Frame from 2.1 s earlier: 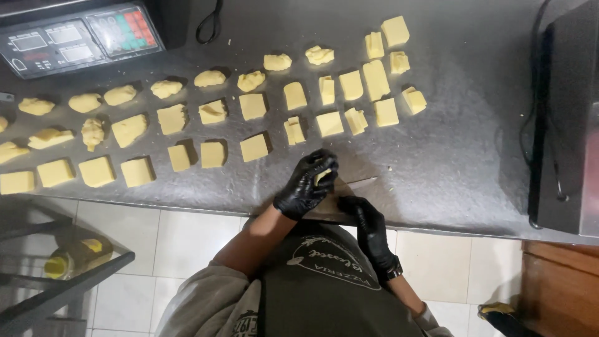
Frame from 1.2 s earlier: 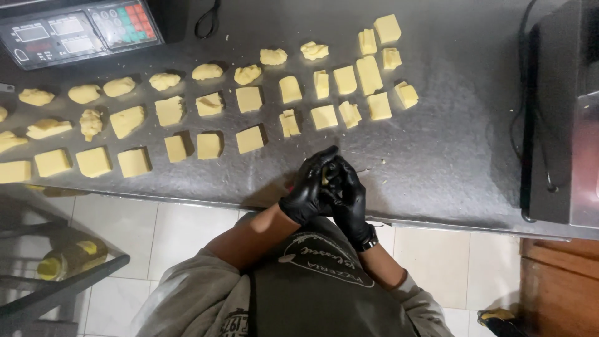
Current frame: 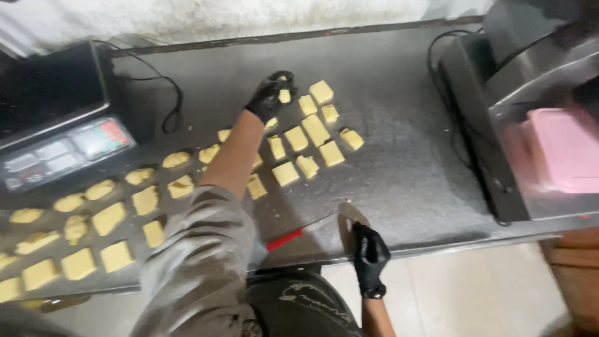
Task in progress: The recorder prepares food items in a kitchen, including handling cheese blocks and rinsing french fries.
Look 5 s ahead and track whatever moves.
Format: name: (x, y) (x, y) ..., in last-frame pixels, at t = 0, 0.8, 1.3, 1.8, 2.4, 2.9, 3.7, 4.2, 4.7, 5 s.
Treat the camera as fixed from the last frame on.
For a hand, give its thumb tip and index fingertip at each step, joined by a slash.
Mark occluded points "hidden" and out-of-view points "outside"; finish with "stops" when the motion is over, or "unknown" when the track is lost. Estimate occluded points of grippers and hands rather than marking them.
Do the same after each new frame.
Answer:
hand-molded yellow cheese lump: (285, 95) (304, 108) (311, 106) stops
small yellow cheese block: (308, 105) (308, 105) (308, 105) (308, 105) (326, 107) (339, 94) (311, 204) (294, 270) (276, 299) (278, 334)
left hand: (289, 82)/(293, 78) (299, 113)/(303, 103) (284, 125)/(283, 110) (305, 117)/(302, 99) (323, 103)/(321, 96) (510, 194)/(509, 191) unknown
right hand: (364, 235)/(361, 228) (356, 239)/(353, 233) (357, 240)/(355, 233) (357, 237)/(356, 233) (355, 234)/(354, 227) (352, 222)/(351, 215) (326, 223)/(327, 215) (261, 271)/(268, 259) (276, 310)/(271, 304) outside

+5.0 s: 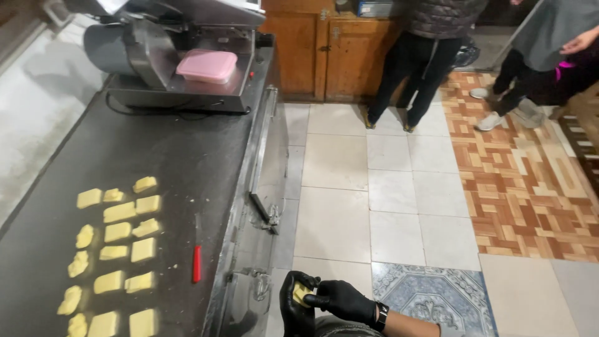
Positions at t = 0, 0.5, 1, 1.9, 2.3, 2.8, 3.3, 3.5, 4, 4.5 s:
small yellow cheese block: (301, 294) (339, 279) hidden hidden (341, 265) (344, 265) (347, 265) (348, 265) (330, 254) (348, 257)
left hand: (289, 276)/(305, 280) (330, 255)/(344, 268) (331, 250)/(344, 262) (336, 250)/(344, 264) (336, 246)/(345, 256) (348, 249)/(357, 258) (345, 258)/(353, 266) (339, 250)/(357, 256) (343, 250)/(343, 254) (336, 242)/(362, 242)
right hand: (309, 300)/(323, 305) (342, 276)/(333, 266) (344, 283)/(343, 275) (347, 276)/(346, 271) (350, 273)/(341, 268) (347, 278)/(338, 267) (345, 278)/(338, 276) (352, 273)/(341, 263) (332, 271)/(329, 270) (347, 259)/(337, 242)

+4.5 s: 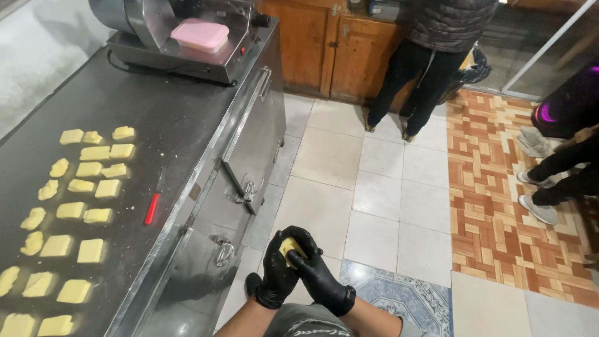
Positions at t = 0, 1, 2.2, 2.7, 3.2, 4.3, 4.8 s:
small yellow cheese block: (290, 250) (303, 271) (272, 240) (280, 185) (330, 140) (282, 36) (284, 32)
left hand: (280, 232)/(305, 236) (315, 270)/(312, 259) (272, 218)/(282, 232) (282, 170)/(288, 184) unknown
right hand: (291, 253)/(288, 236) (306, 271)/(296, 263) (283, 254)/(278, 251) (282, 196)/(279, 197) (331, 143)/(331, 141) (283, 31)/(280, 38) (268, 18)/(268, 11)

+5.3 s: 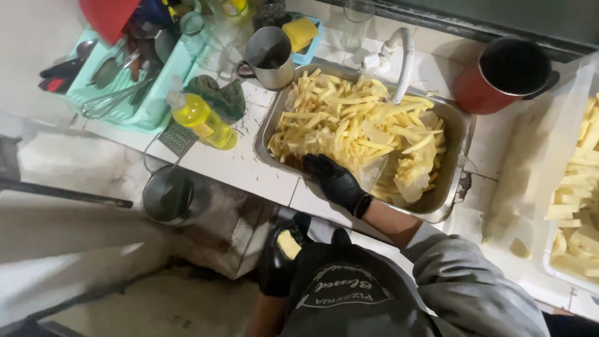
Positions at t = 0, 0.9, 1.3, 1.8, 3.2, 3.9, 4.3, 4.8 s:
small yellow cheese block: (288, 244) (296, 192) hidden hidden hidden hidden hidden (337, 252)
pile of raw french fries: (356, 131) (375, 130) (367, 129) (344, 106) (333, 108) (339, 115) (261, 172) (261, 172)
left hand: (275, 240)/(292, 236) (300, 175)/(309, 180) (313, 136)/(317, 135) (299, 134)/(284, 121) (305, 119)/(294, 127) (302, 131)/(288, 134) (299, 147)/(293, 149) (354, 252)/(348, 259)
right hand: (315, 176)/(308, 160) (360, 137)/(354, 121) (347, 143)/(341, 120) (364, 156)/(390, 126) (370, 156)/(389, 120) (366, 163)/(390, 130) (370, 167)/(393, 142) (370, 248)/(372, 244)

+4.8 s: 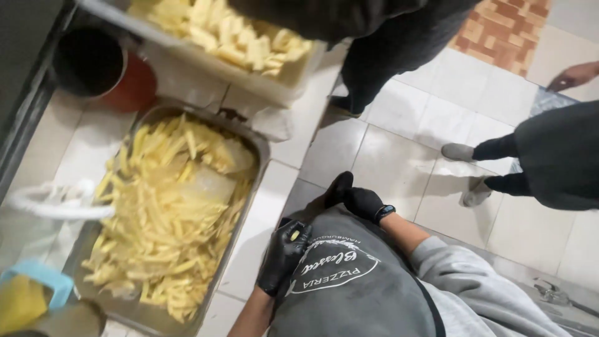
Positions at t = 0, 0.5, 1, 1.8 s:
small yellow cheese block: (295, 235) (398, 258) (447, 181) (488, 8)
left hand: (309, 228)/(307, 236) (415, 268)/(408, 262) (453, 190)/(444, 191) outside
right hand: (344, 205)/(346, 201) (388, 226)/(391, 222) (406, 186)/(408, 184) (489, 106)/(484, 111)

